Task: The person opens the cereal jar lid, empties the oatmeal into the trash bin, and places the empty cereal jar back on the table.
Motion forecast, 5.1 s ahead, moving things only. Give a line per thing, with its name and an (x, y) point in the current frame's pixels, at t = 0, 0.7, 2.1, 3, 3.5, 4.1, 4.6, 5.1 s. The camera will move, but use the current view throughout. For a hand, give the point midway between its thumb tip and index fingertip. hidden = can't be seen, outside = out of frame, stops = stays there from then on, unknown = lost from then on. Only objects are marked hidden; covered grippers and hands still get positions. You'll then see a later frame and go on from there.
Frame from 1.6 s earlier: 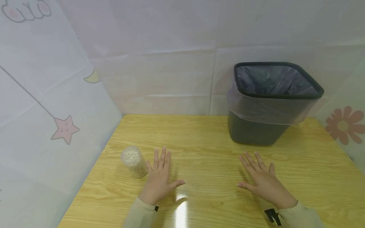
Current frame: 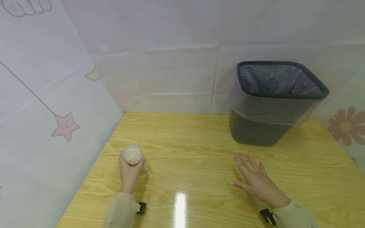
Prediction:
clear plastic jar of oatmeal: (135, 161) (136, 161) (153, 162) (161, 164) (166, 165) (171, 165) (175, 166) (179, 167)
left hand: (137, 155) (141, 156) (159, 157) unknown
right hand: (236, 169) (236, 170) (224, 164) (221, 162) (219, 162) (218, 162) stops

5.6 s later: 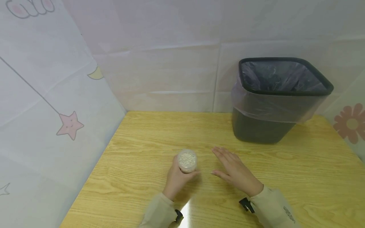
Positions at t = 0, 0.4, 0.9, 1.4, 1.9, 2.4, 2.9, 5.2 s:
clear plastic jar of oatmeal: (187, 166) (193, 167) (198, 168) (205, 168) (211, 170) (211, 171) (213, 170) (217, 171)
left hand: (195, 163) (201, 165) (205, 168) (207, 169) (204, 174) (211, 170) (220, 164) (225, 164)

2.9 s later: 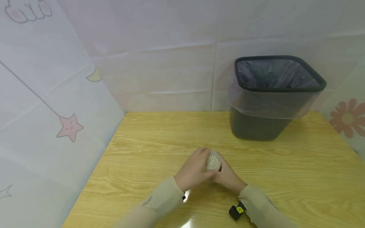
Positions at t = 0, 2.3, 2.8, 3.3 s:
left hand: (219, 162) (224, 162) (224, 161) (225, 167)

